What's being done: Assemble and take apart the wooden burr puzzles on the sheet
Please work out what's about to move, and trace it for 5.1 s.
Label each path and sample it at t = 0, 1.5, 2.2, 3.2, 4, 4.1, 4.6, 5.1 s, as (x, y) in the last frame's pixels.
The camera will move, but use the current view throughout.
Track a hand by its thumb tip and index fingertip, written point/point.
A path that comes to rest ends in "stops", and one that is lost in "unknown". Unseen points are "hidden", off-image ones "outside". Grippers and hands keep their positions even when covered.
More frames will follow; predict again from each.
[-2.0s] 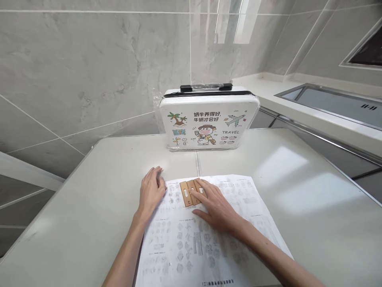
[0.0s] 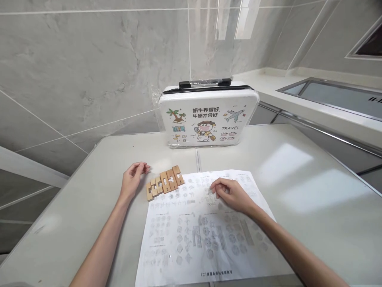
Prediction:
pale notched wooden bar: (149, 191) (149, 191) (146, 189) (146, 188) (208, 195) (207, 193) (199, 185) (202, 181)
pale notched wooden bar: (154, 188) (154, 188) (151, 186) (151, 186) (213, 194) (213, 193) (221, 187) (223, 180)
pale notched wooden bar: (159, 186) (159, 186) (156, 183) (156, 184) (221, 194) (220, 194) (228, 189) (232, 187)
left hand: (145, 164)/(147, 166) (148, 173)/(139, 178) (156, 186)/(150, 176) (162, 189)/(152, 177) (228, 211)/(222, 181) (228, 209)/(219, 179) (208, 186)/(209, 182) (201, 180)/(211, 178)
right hand: (219, 189)/(212, 191) (218, 190)/(211, 191) (218, 190)/(211, 191) (217, 188)/(211, 191) (215, 190)/(211, 194) (215, 190)/(210, 192) (220, 180)/(217, 187) (224, 174)/(215, 178)

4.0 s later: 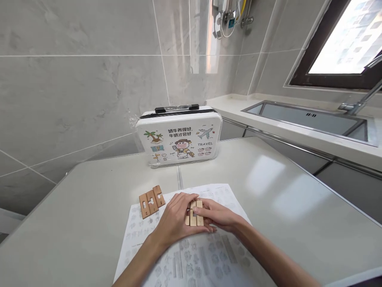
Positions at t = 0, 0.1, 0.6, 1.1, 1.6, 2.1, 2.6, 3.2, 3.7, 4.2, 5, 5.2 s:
pale notched wooden bar: (187, 215) (187, 214) (179, 206) (182, 201) (182, 199) (183, 204) (194, 235) (184, 226) (183, 211) (186, 206) stops
pale notched wooden bar: (193, 214) (193, 213) (200, 205) (203, 198) (203, 198) (201, 196) (201, 214) (192, 205) (198, 192) (191, 198) (190, 206) (192, 205)
pale notched wooden bar: (200, 213) (199, 212) (207, 207) (211, 204) (212, 206) (206, 206) (202, 199) (216, 190) (215, 191) (208, 199) (205, 202) (206, 200)
left hand: (209, 230)/(199, 199) (208, 228)/(197, 197) (187, 205)/(190, 201) (180, 200)/(191, 197) (180, 200)/(186, 208) (180, 204)/(183, 212) (201, 221)/(196, 231) (190, 209)/(191, 225) (180, 201)/(189, 207) (189, 206)/(196, 216) (196, 215)/(191, 197) (196, 214)/(190, 198)
right hand: (193, 209)/(191, 214) (192, 209)/(191, 213) (197, 198)/(198, 205) (202, 191)/(196, 197) (201, 194)/(196, 199) (199, 192)/(197, 201) (196, 200)/(194, 203) (206, 187)/(209, 195) (204, 187)/(201, 198) (196, 198)/(197, 200) (195, 203)/(197, 209) (197, 200)/(198, 208)

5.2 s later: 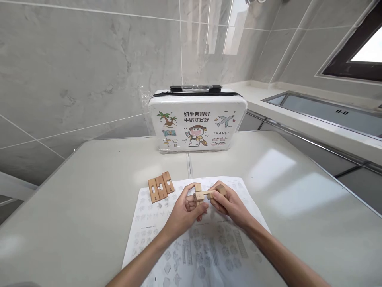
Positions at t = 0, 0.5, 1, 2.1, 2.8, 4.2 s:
pale notched wooden bar: (199, 193) (200, 198) (202, 198) (194, 190) (198, 194) (204, 201)
pale notched wooden bar: (204, 194) (199, 192) (200, 191) (190, 184) (195, 188) (200, 195)
pale notched wooden bar: (221, 190) (217, 194) (218, 193) (207, 185) (211, 192) (205, 195)
left hand: (210, 203)/(201, 186) (209, 211)/(200, 186) (209, 211)/(201, 187) (203, 197)/(188, 178) (208, 200)/(194, 181) (213, 212)/(202, 185)
right hand: (211, 189)/(210, 197) (206, 196)/(207, 196) (206, 194)/(207, 193) (209, 189)/(208, 195) (210, 192)/(211, 192) (208, 192)/(207, 198)

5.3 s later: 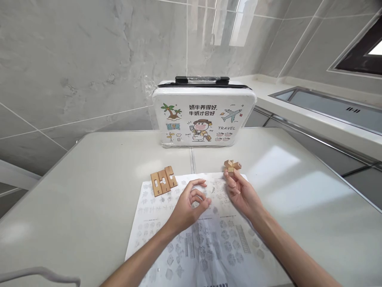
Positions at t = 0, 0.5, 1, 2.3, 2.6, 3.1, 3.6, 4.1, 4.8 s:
flat brown wooden piece with closed slot: (156, 184) (156, 184) (156, 184) (181, 203) (186, 212) (181, 204) (180, 185) (176, 181) (190, 191)
flat brown wooden piece with T-notch: (164, 181) (164, 181) (164, 181) (188, 203) (192, 211) stops
flat brown wooden piece with side notch: (171, 177) (171, 177) (171, 177) (197, 200) (202, 209) (202, 208) (202, 206) (204, 204) (200, 210)
left hand: (212, 199)/(206, 183) (212, 200)/(209, 187) (200, 192)/(203, 186) (201, 219)/(198, 182) (206, 232)/(208, 190) (188, 225)/(190, 190) (176, 186)/(189, 178) (162, 170)/(187, 176) (177, 188)/(197, 184)
right hand: (232, 169)/(232, 172) (235, 169)/(236, 171) (235, 169)/(238, 171) (219, 181)/(220, 186) (210, 191)/(213, 196) (203, 222)/(206, 212) (205, 223)/(202, 212) (206, 220)/(206, 213) (209, 236)/(207, 221)

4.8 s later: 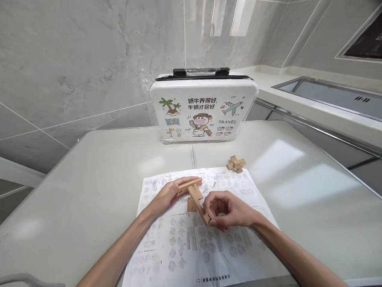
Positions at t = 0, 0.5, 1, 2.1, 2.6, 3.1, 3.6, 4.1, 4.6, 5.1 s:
flat brown wooden piece with closed slot: (189, 185) (190, 184) (193, 183) (196, 188) (197, 188) (197, 187) (196, 188) (185, 175) (188, 177) (193, 184)
flat brown wooden piece with T-notch: (192, 203) (192, 203) (192, 203) (192, 203) (192, 203) (192, 203) (192, 203) (194, 203) (204, 186) (209, 178)
flat brown wooden piece with side notch: (200, 204) (200, 200) (200, 199) (200, 197) (200, 197) (199, 196) (199, 196) (191, 182) (192, 184) (197, 192)
left hand: (176, 183)/(197, 179) (176, 178)/(197, 177) (186, 182)/(200, 175) (195, 195)/(199, 178) (194, 192)/(205, 181) (193, 193)/(205, 183) (193, 193)/(204, 183) (182, 177)/(187, 172) (185, 179)/(189, 175) (190, 188)/(196, 182)
right hand: (209, 229)/(208, 215) (211, 219)/(206, 208) (210, 215)/(204, 206) (206, 206)/(201, 199) (207, 207)/(202, 203) (206, 207)/(203, 205) (206, 207)/(202, 204) (199, 215)/(195, 186) (203, 195)/(205, 177) (216, 177)/(201, 178)

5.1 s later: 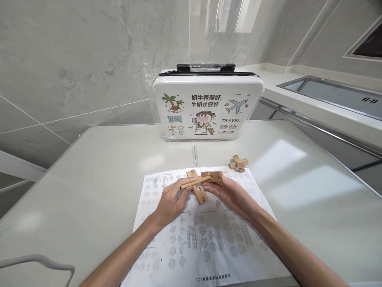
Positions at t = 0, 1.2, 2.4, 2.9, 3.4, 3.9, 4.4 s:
flat brown wooden piece with closed slot: (195, 183) (198, 194) (201, 186) (217, 166) (224, 166) stops
flat brown wooden piece with T-notch: (212, 177) (207, 194) (208, 189) (222, 165) (227, 167) stops
flat brown wooden piece with side notch: (198, 191) (204, 201) (204, 188) (217, 168) (223, 164) stops
left hand: (191, 186)/(198, 180) (210, 219)/(205, 179) (208, 212)/(195, 167) (198, 190)/(197, 176) (197, 190)/(197, 178) (191, 189)/(198, 191) (191, 200)/(194, 212)
right hand: (219, 176)/(203, 176) (209, 199)/(196, 188) (205, 195)/(203, 208) (218, 171)/(214, 180) (223, 167)/(223, 173) (215, 175)/(215, 182) (203, 192)/(211, 199)

